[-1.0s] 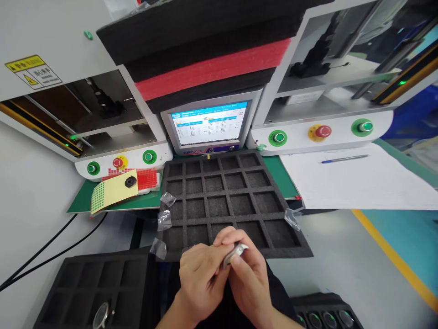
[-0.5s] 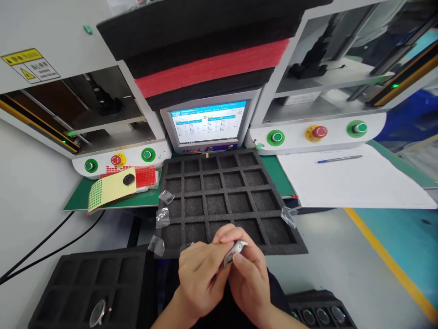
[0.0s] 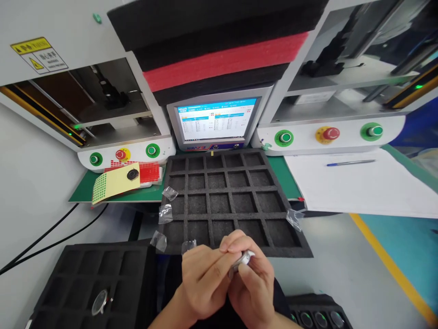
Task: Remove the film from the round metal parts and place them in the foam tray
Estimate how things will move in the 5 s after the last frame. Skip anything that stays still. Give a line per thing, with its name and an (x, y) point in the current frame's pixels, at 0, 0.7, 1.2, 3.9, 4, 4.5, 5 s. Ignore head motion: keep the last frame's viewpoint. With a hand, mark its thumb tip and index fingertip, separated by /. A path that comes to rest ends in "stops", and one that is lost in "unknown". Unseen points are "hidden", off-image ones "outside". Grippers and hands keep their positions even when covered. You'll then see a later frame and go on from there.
round silver watch with dark face: (242, 260) (238, 258) (245, 260) hidden (268, 238) (262, 238) (261, 240)
left hand: (235, 267)/(241, 253) (232, 258)/(240, 252) (233, 264)/(241, 255) (106, 303)/(108, 292) (107, 300)/(107, 293) (108, 305)/(108, 294) (106, 307)/(101, 292)

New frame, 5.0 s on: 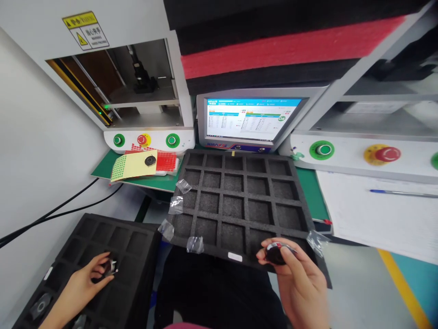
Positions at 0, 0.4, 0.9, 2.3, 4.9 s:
round silver watch with dark face: (276, 254) (273, 255) (275, 254) (271, 204) (253, 191)
round silver watch with lit display: (109, 266) (109, 268) (111, 265) (220, 209) (223, 187)
round silver watch body: hidden hidden hidden (166, 107) (199, 129)
left hand: (112, 272)/(110, 258) (114, 272)/(109, 261) (114, 269)/(108, 259) (222, 221)/(223, 202) (182, 146)/(183, 141)
right hand: (280, 243)/(271, 244) (277, 244)/(269, 245) (278, 245)/(269, 245) (268, 204)/(262, 196) unknown

